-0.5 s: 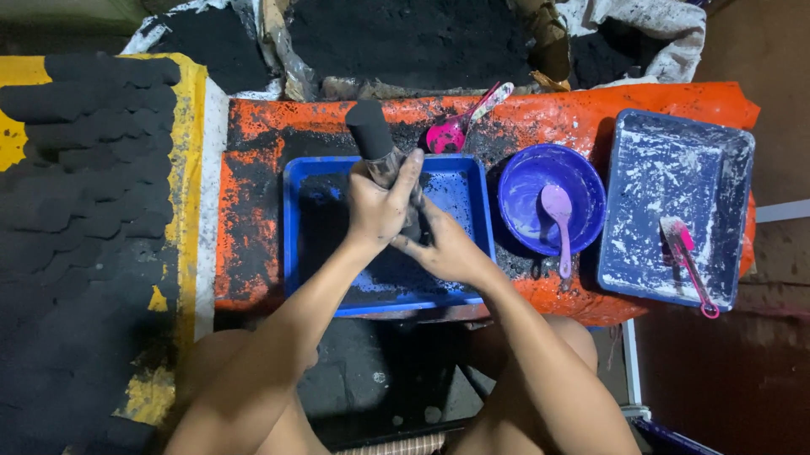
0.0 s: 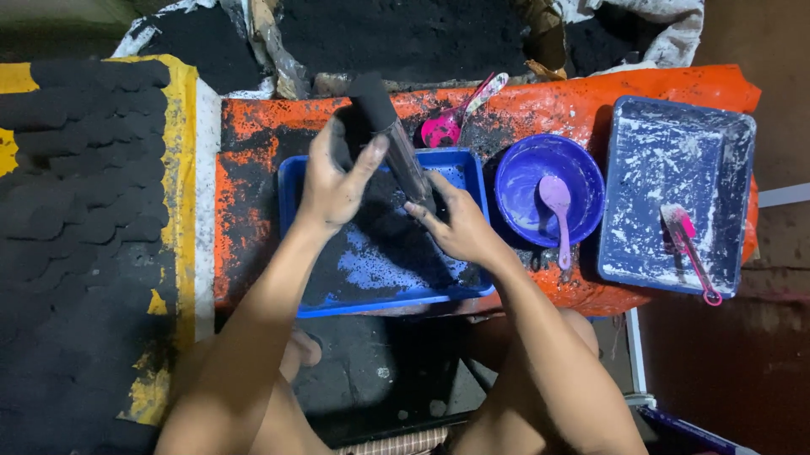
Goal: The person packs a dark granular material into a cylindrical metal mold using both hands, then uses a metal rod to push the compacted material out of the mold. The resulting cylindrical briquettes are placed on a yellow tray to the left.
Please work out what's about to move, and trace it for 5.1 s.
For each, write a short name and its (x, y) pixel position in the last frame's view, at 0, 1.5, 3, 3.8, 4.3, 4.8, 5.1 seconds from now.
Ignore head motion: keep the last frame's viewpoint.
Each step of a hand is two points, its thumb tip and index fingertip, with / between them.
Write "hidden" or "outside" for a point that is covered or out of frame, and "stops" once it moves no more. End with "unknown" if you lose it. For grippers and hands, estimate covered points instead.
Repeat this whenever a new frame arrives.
cylindrical metal mold with plunger: (409, 168) (434, 153) (406, 169) (406, 167) (404, 221) (415, 233) (415, 233)
dark cylindrical briquette: (372, 101) (410, 80) (357, 116) (339, 110) (322, 112) (385, 210) (389, 249)
left hand: (384, 138)/(383, 121) (371, 142)/(346, 181) (369, 136)/(364, 122) (349, 120)/(346, 116) (339, 119)/(335, 119) (418, 213)/(400, 207) (424, 257)/(400, 247)
right hand: (399, 203)/(409, 181) (426, 187)/(436, 175) (406, 200)/(407, 176) (406, 201)/(410, 176) (439, 239)/(433, 216) (425, 249)/(431, 183) (429, 282)/(411, 223)

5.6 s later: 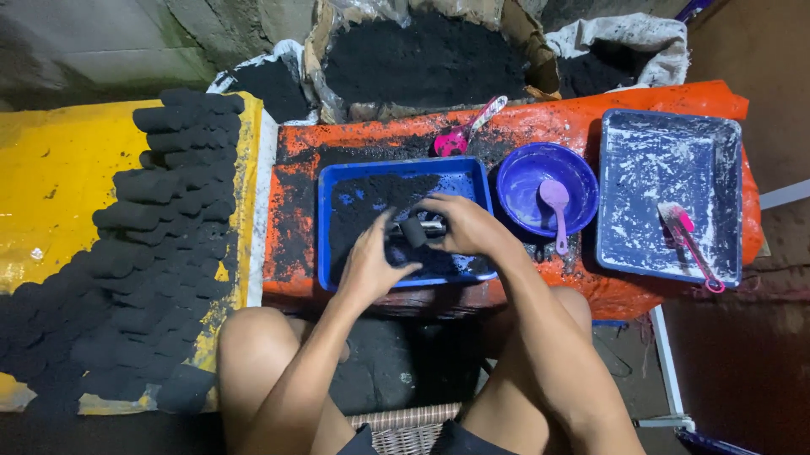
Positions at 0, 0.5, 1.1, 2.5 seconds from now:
dark cylindrical briquette: (411, 233) (403, 237) (353, 229) (101, 375)
left hand: (419, 263)/(393, 215) (407, 253)/(395, 223) (370, 238)/(345, 216) (129, 373)/(88, 367)
right hand: (424, 248)/(412, 207) (422, 249)/(405, 211) (449, 251)/(443, 212) (449, 299)/(460, 269)

